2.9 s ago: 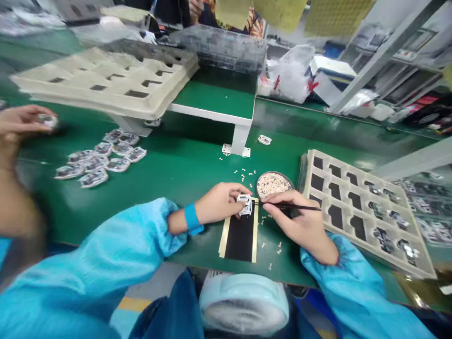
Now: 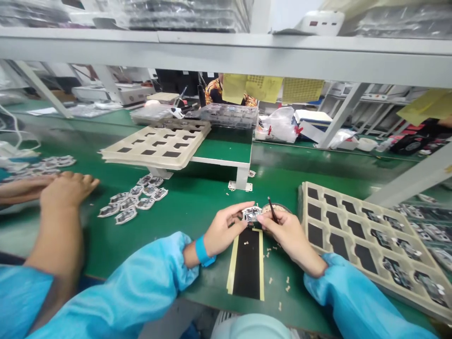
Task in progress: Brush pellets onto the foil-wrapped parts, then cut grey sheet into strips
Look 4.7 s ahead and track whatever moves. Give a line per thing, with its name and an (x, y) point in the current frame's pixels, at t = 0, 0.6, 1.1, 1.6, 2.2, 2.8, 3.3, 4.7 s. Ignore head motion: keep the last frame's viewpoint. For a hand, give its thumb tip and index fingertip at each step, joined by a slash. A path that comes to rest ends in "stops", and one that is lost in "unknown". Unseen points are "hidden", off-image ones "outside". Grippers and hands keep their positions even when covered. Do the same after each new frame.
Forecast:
black tweezers: (273, 211) (273, 213) (268, 215) (267, 223) (257, 226) (283, 214) (298, 209) (275, 216)
white plastic housing: (251, 215) (262, 218) (262, 219) (257, 221) (259, 223) (215, 170) (196, 173) (196, 173)
small green circuit board: (253, 216) (262, 218) (263, 218) (257, 221) (259, 223) (215, 170) (196, 173) (196, 173)
white plastic housing: hidden hidden hidden hidden hidden hidden (226, 172) (244, 227)
left hand: (251, 222)/(255, 204) (257, 223)/(256, 209) (257, 223)/(256, 217) (251, 224)/(258, 219) (249, 224)/(257, 219) (211, 168)/(209, 165) (233, 176)/(227, 170) (250, 227)/(247, 220)
right hand: (259, 217)/(261, 223) (256, 219)/(260, 215) (255, 221)/(257, 221) (258, 225)/(257, 220) (261, 228)/(257, 224) (285, 218)/(282, 218) (288, 208)/(284, 212) (264, 218)/(265, 219)

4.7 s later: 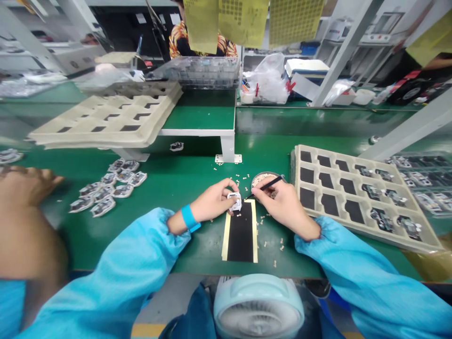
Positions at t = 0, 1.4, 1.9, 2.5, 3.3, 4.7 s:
black tweezers: (266, 186) (277, 185) (269, 190) (264, 198) (271, 196) (269, 198)
white plastic housing: (234, 201) (235, 200) (237, 200) (237, 200) (235, 192) (243, 192)
left hand: (241, 200)/(237, 193) (243, 198)/(238, 193) (241, 198)/(240, 192) (242, 200)/(240, 192) (238, 197)/(239, 184) (243, 189)/(247, 180)
right hand: (254, 189)/(256, 190) (262, 187)/(263, 186) (253, 193)/(254, 191) (251, 199)/(248, 195) (256, 199)/(255, 196) (253, 205)/(254, 200)

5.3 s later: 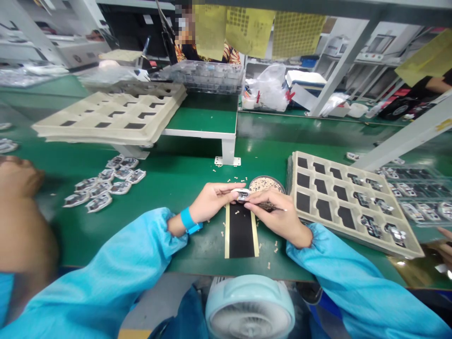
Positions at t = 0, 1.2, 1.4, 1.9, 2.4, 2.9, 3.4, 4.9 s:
black tweezers: (266, 203) (368, 189) (382, 188) (265, 185) (266, 184) (268, 184) (266, 185) (255, 185)
small green circuit board: (362, 199) hidden hidden (242, 189) (245, 187) (247, 188) (246, 188) (241, 187)
left hand: (241, 194)/(244, 185) (255, 187)/(249, 189) (252, 179)/(254, 187) (236, 176)/(242, 180) (244, 189)/(246, 177) (246, 195)/(249, 177) (247, 196)/(246, 178) (247, 191)/(242, 188)
right hand: (249, 207)/(251, 205) (363, 199)/(365, 195) (366, 192)/(370, 188) (247, 189)/(251, 194) (250, 190)/(250, 193) (251, 189)/(253, 193) (251, 191)/(257, 182) (245, 190)/(247, 192)

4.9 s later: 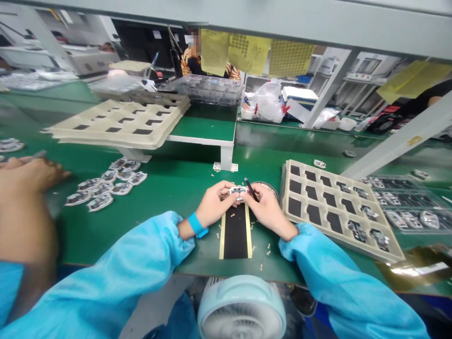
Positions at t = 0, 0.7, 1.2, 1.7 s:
black tweezers: (251, 189) (251, 199) (263, 189) (262, 192)
white plastic housing: (237, 192) (239, 197) (226, 183) (190, 156)
small green circuit board: (238, 191) (239, 197) (226, 183) (190, 156)
left hand: (243, 194)/(238, 192) (239, 199)/(242, 195) (223, 181)/(223, 182) (195, 159)/(191, 153)
right hand: (242, 194)/(244, 196) (247, 201)/(242, 197) (264, 189)/(263, 191) (263, 193)/(262, 193)

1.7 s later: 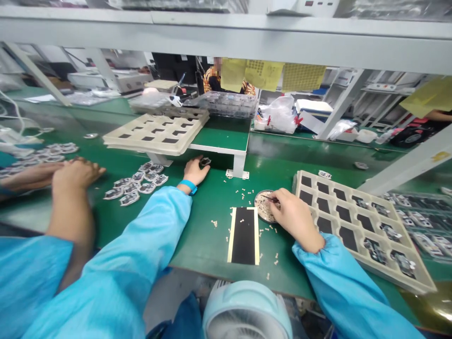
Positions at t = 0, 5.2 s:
white plastic housing: (205, 162) (191, 154)
small green circuit board: (205, 162) (191, 154)
right hand: (272, 200)/(271, 200) (263, 204)/(262, 205)

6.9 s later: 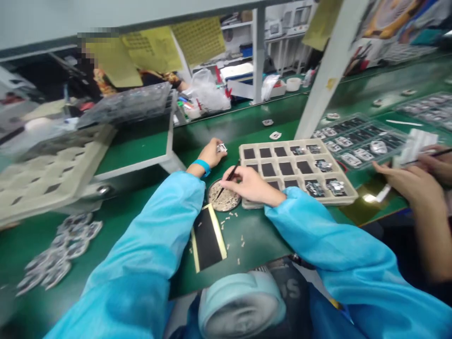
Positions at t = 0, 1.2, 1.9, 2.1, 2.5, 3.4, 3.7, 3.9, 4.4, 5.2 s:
black tweezers: (227, 180) (207, 197) (215, 192) (214, 197) (214, 200) (215, 200) (211, 200) (216, 194) (304, 138) (202, 198)
white plastic housing: (222, 148) (192, 225) (196, 222) (198, 221) (198, 220) (193, 217) (189, 216) (190, 212) (195, 214) (187, 208)
small green circuit board: (297, 150) (297, 150) (297, 150) (297, 150) (297, 150) (297, 150) (297, 150) (297, 150) (297, 150) (186, 210)
left hand: (226, 155)/(223, 145) (198, 220)/(196, 217) (200, 218)/(198, 213) (202, 216)/(200, 211) (201, 215)/(200, 210) (195, 210)/(199, 206) (191, 208)/(195, 205) (192, 209)/(193, 201) (196, 211)/(197, 208) (181, 205)/(191, 197)
right hand: (220, 184)/(223, 182) (199, 206)/(205, 203) (203, 199)/(207, 197) (204, 204)/(206, 202) (204, 209)/(204, 206) (202, 210)/(205, 206) (202, 211)/(208, 207) (210, 183)/(217, 195) (298, 149)/(303, 146) (188, 208)/(196, 206)

